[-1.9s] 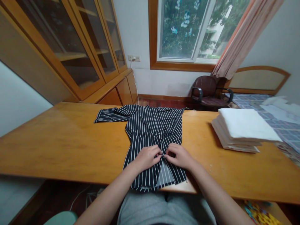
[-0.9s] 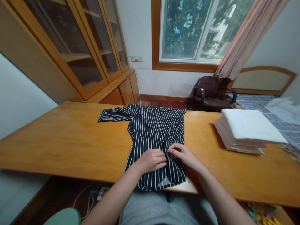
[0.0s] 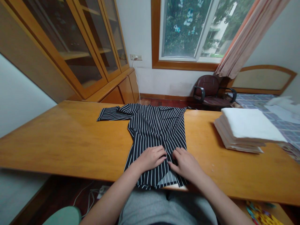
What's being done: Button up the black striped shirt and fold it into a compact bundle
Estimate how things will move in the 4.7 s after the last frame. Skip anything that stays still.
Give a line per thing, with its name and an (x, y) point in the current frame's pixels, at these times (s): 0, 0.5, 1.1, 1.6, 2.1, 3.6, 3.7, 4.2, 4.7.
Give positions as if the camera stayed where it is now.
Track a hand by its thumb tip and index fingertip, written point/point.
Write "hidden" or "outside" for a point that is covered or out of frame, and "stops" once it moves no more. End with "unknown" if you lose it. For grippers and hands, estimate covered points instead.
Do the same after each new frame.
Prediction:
right hand: (171, 162)/(174, 161) (172, 151)/(172, 152) (174, 151)/(172, 146) (172, 152)/(170, 148) stops

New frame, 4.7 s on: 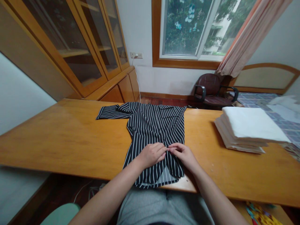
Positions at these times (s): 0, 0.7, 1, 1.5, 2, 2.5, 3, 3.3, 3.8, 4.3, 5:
black shirt with white stripes: (157, 137) (157, 137) (156, 137) (156, 137) (156, 137) (156, 137) (156, 137) (156, 137) (158, 140) (154, 146) (152, 147)
left hand: (165, 153)/(166, 151) (165, 154)/(161, 157) (165, 154)/(161, 157) (164, 154)/(162, 155) (163, 153)/(165, 152) (162, 153)/(164, 152) (162, 153)/(164, 153) (163, 154)/(165, 153) (156, 141)/(158, 137) (147, 150)/(149, 141) (145, 164)/(147, 152)
right hand: (170, 150)/(169, 148) (169, 150)/(169, 149) (169, 152)/(168, 152) (169, 153)/(165, 152) (171, 153)/(166, 151) (171, 153)/(166, 151) (171, 152)/(167, 151) (170, 153)/(166, 151) (177, 143)/(178, 134) (177, 162)/(170, 161) (172, 129)/(174, 130)

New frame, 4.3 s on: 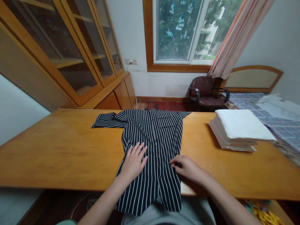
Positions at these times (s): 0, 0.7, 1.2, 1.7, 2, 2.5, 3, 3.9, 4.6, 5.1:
black shirt with white stripes: (153, 152) (151, 153) (152, 155) (148, 158) (144, 158) (144, 156) (145, 152) (146, 156) stops
left hand: (146, 157)/(148, 147) (145, 171)/(147, 158) (150, 140)/(151, 134) (140, 137)/(141, 130) (137, 133)/(136, 126) (138, 132)/(137, 126) (140, 130)/(142, 129) (146, 138)/(150, 135) (149, 131)/(149, 133) (149, 133)/(149, 134)
right hand: (177, 167)/(169, 166) (170, 133)/(172, 134) (176, 161)/(178, 163) (191, 124)/(193, 120) (194, 122)/(202, 121) (199, 116)/(201, 117) (162, 134)/(158, 129) (153, 144)/(156, 143) (156, 147)/(155, 148) (152, 150)/(152, 146)

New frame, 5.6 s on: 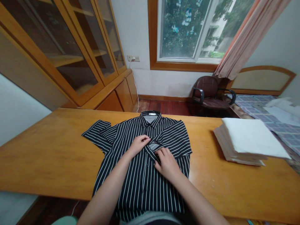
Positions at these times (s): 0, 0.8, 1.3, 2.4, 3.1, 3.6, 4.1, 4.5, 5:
left hand: (150, 139)/(150, 141) (164, 141)/(163, 144) (163, 140)/(162, 142) (160, 140)/(160, 143) (162, 141)/(161, 146) (163, 143)/(164, 146) (163, 145)/(164, 147) stops
right hand: (158, 161)/(155, 155) (176, 140)/(176, 138) (176, 141)/(172, 143) (170, 143)/(168, 143) (163, 147)/(161, 147) (166, 146)/(163, 146) (168, 147)/(163, 147) (166, 146)/(165, 145) (166, 145)/(168, 147)

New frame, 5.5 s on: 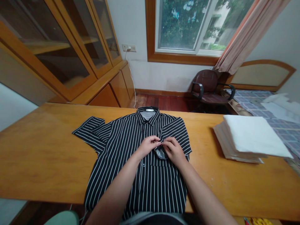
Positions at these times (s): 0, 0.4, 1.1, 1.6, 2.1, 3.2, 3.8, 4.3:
right hand: (165, 146)/(161, 144) (166, 144)/(162, 143) (166, 144)/(163, 144) (166, 143)/(165, 136) (166, 143)/(165, 143) stops

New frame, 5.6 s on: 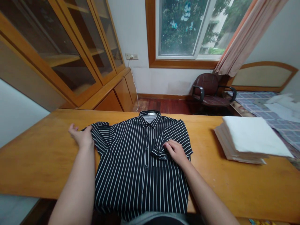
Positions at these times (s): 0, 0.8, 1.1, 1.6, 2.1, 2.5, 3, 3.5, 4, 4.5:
right hand: (167, 144)/(164, 147) (166, 143)/(162, 145) (157, 145)/(155, 141) (156, 145)/(154, 140) (168, 148)/(161, 147) (165, 149)/(161, 146) (166, 146)/(164, 145) (170, 157)/(169, 154) (167, 152)/(167, 152) (164, 155)/(166, 152)

